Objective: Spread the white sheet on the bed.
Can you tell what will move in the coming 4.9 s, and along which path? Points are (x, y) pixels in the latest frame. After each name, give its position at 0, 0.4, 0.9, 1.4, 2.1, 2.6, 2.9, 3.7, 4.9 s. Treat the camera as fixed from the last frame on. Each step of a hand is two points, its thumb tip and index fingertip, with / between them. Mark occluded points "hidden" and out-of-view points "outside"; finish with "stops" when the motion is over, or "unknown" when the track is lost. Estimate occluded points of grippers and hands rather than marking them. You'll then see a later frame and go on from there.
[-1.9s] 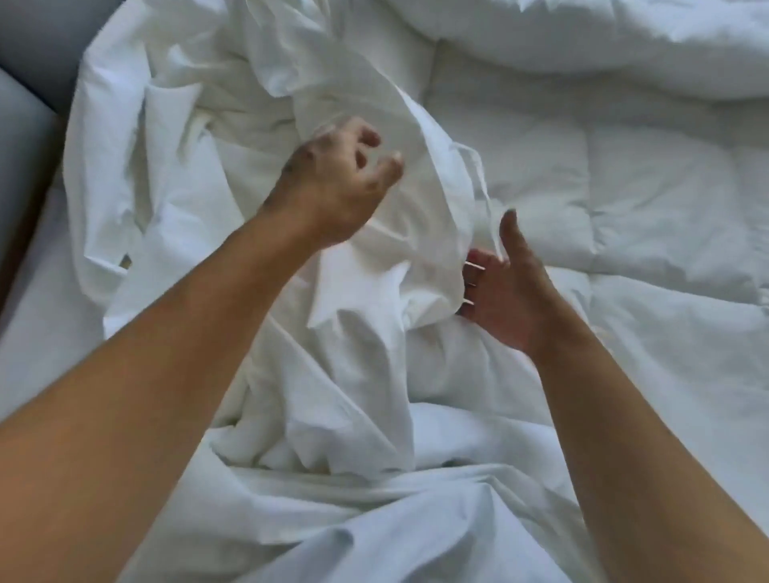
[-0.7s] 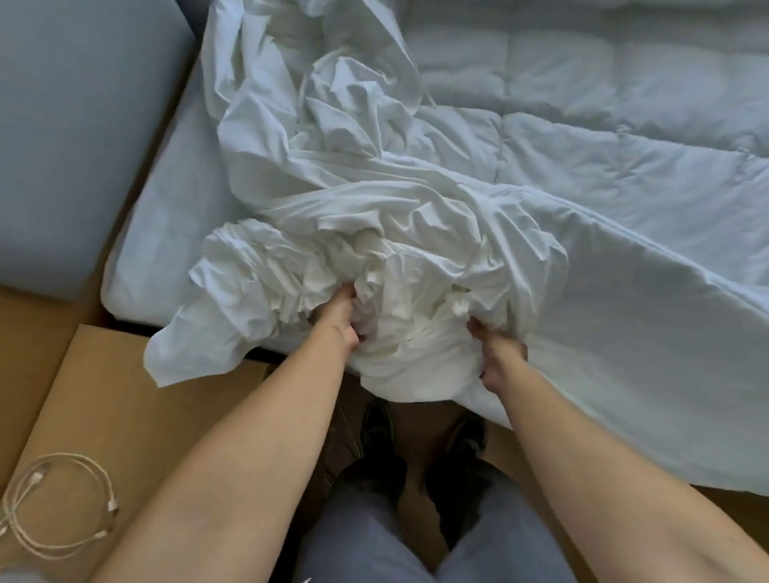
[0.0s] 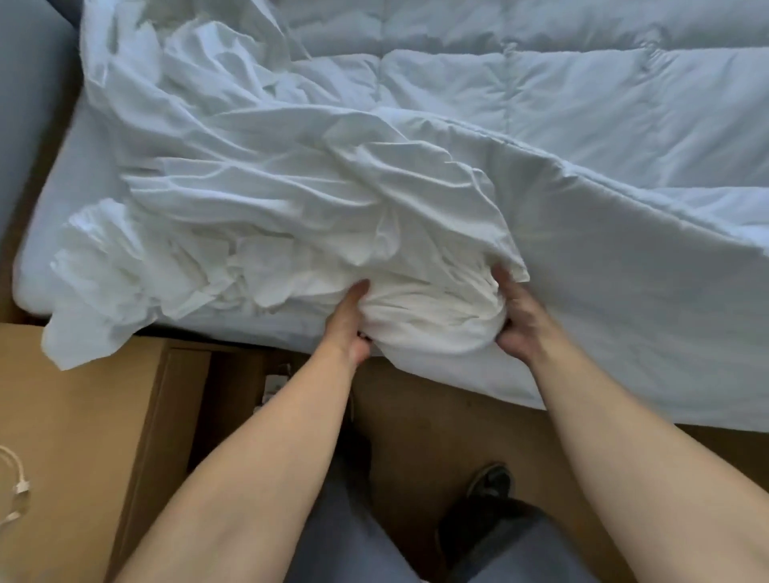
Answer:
white sheet (duvet cover): (300, 204) (322, 155) (250, 45) (234, 106) outside (145, 3) outside outside outside
white quilted duvet: (589, 144) (700, 130) (690, 10) outside outside stops
left hand: (373, 276)/(381, 289) (348, 177)/(365, 156) (364, 45)/(384, 44) (172, 210)/(229, 218) outside (118, 18)/(134, 54) (62, 30)/outside outside outside
right hand: (491, 261)/(473, 267) (570, 354)/(557, 349) (515, 116)/(441, 194) (402, 54)/(387, 60) (232, 43)/(245, 66) (143, 4)/outside outside outside outside

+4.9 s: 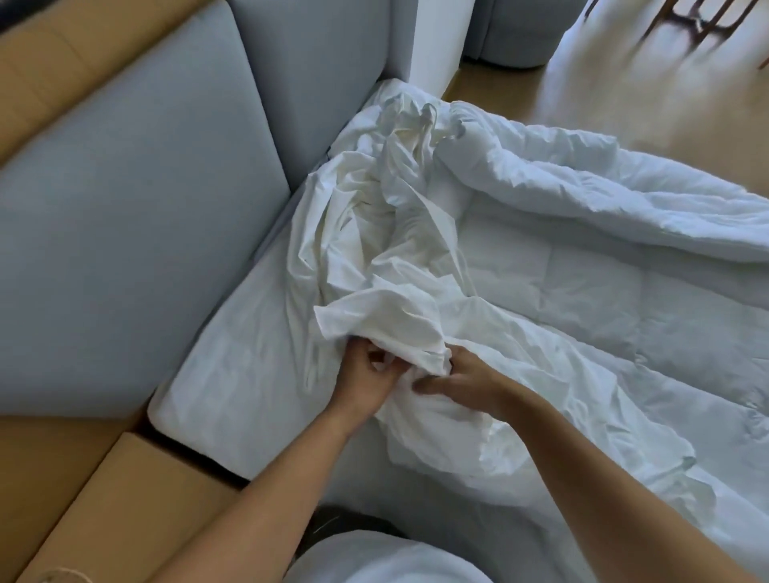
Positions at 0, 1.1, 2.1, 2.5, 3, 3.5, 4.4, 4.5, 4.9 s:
white sheet (duvet cover): (402, 313) (441, 338) (428, 345) (456, 352) (448, 362) (432, 353) (419, 353) (409, 353) (416, 352)
left hand: (419, 354)/(399, 330) (421, 368)/(417, 366) (402, 406)/(401, 401) (407, 389)/(417, 398) (426, 410)/(429, 410) (406, 429)/(403, 444) (314, 280)/(316, 284) (282, 276)/(284, 285) (295, 257)/(294, 261)
right hand: (412, 380)/(407, 362) (476, 335)/(471, 337) (420, 353)/(426, 373) (476, 369)/(471, 380) (438, 342)/(434, 345) (423, 354)/(413, 372) (493, 429)/(501, 420) (530, 443)/(537, 419) (565, 460)/(595, 447)

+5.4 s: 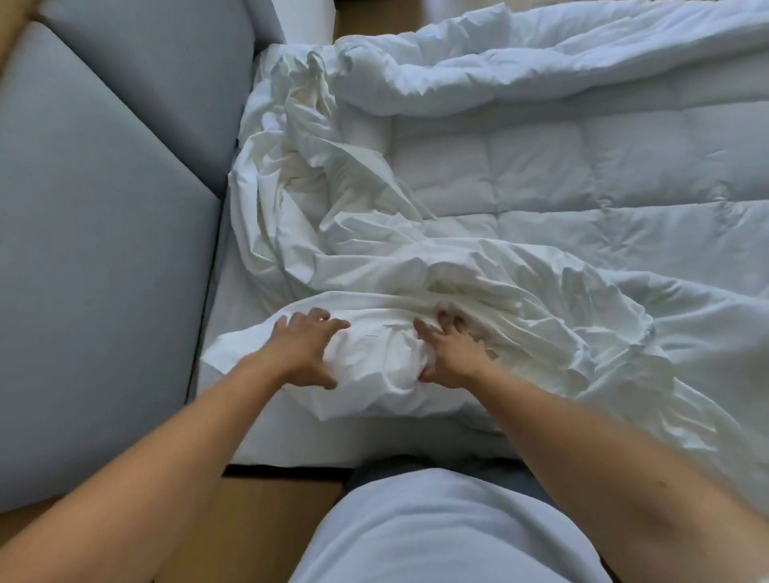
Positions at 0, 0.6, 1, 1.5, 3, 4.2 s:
white sheet (duvet cover): (384, 282) (456, 303) (520, 321) (512, 296) (524, 327) (645, 385)
left hand: (327, 389)/(341, 329) (506, 419)/(513, 353) (470, 379)/(462, 369) (536, 349)/(532, 353) (621, 385)/(623, 344) (679, 355)/(618, 362)
right hand: (413, 376)/(416, 318) (612, 363)/(647, 364) (735, 381)/(753, 398) (607, 281)/(615, 262) (672, 469)/(662, 470) (766, 360)/(749, 341)

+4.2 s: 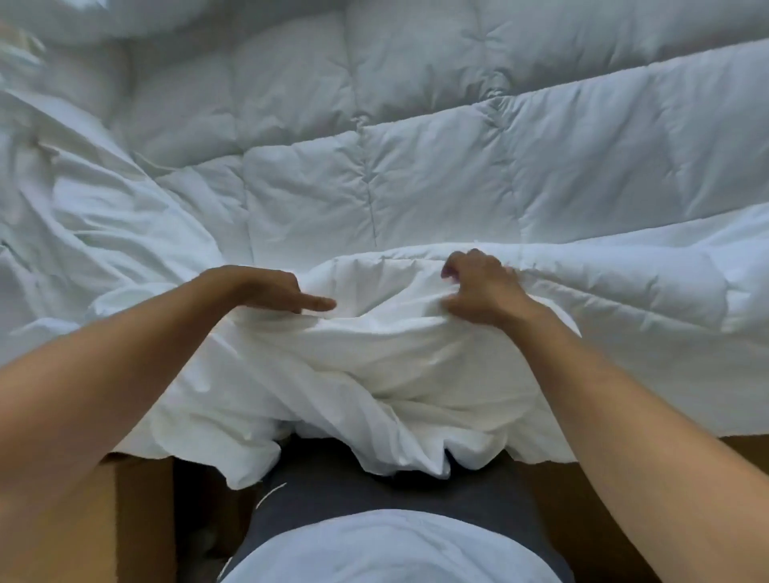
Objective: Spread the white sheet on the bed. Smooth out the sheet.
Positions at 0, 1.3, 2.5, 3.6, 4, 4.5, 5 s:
white sheet (duvet cover): (264, 355) (312, 343) (148, 323) stops
left hand: (334, 310)/(291, 323) (358, 273)/(340, 277) (562, 189)/(585, 226) unknown
right hand: (445, 300)/(445, 277) (367, 290)/(384, 303) outside unknown

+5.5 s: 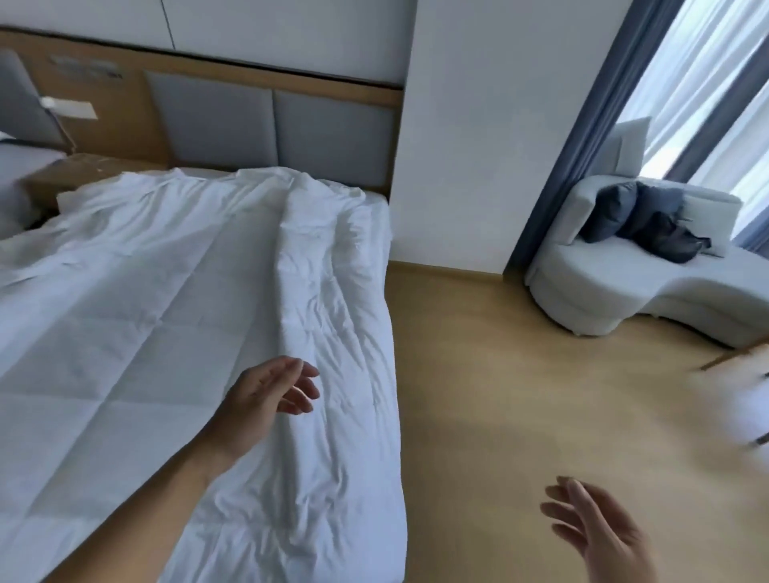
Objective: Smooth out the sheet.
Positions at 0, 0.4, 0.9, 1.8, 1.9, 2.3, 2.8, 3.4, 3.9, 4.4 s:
white sheet (duvet cover): (150, 204) (150, 204) (150, 204) (150, 204) (150, 204) (150, 204) (261, 170) (270, 142) (278, 132) (284, 120)
left hand: (295, 361)/(314, 376) (392, 269)/(403, 284) (425, 193)/(431, 204) (356, 155)/(360, 155) (351, 155)/(352, 155) (315, 166)/(308, 169) (302, 191)/(292, 198) (321, 163)/(318, 163) (337, 157)/(334, 159) (337, 146)/(337, 148)
right hand: (568, 491)/(555, 491) (574, 310)/(566, 313) (512, 215)/(509, 217) (397, 157)/(397, 156) (386, 158)/(386, 157) (333, 169)/(329, 170) (328, 182)/(323, 185) (326, 158)/(320, 159) (340, 158)/(337, 160) (344, 150)/(337, 151)

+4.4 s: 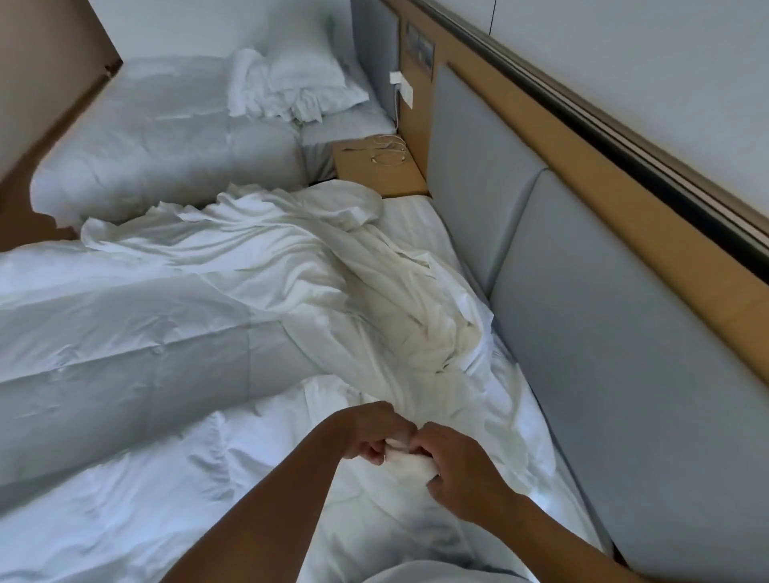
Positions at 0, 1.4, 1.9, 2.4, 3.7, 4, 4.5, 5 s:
white sheet (duvet cover): (348, 282) (358, 296) (357, 294) (361, 294) (353, 267) (355, 269) (349, 257) (337, 286)
white quilted duvet: (162, 409) (132, 396) (117, 382) (127, 372) (114, 352) (144, 357) (147, 402) (147, 402)
left hand: (416, 446)/(407, 448) (392, 347)/(384, 367) (388, 361)/(386, 370) (384, 321)/(390, 349) (334, 279)/(362, 300) (399, 317)/(396, 341) (439, 384)/(442, 376) (389, 425)/(393, 394)
right hand: (433, 470)/(411, 450) (455, 401)/(423, 387) (373, 365)/(367, 363) (406, 342)/(384, 355) (355, 338)/(367, 330) (410, 352)/(413, 336) (397, 361)/(409, 381) (431, 379)/(436, 367)

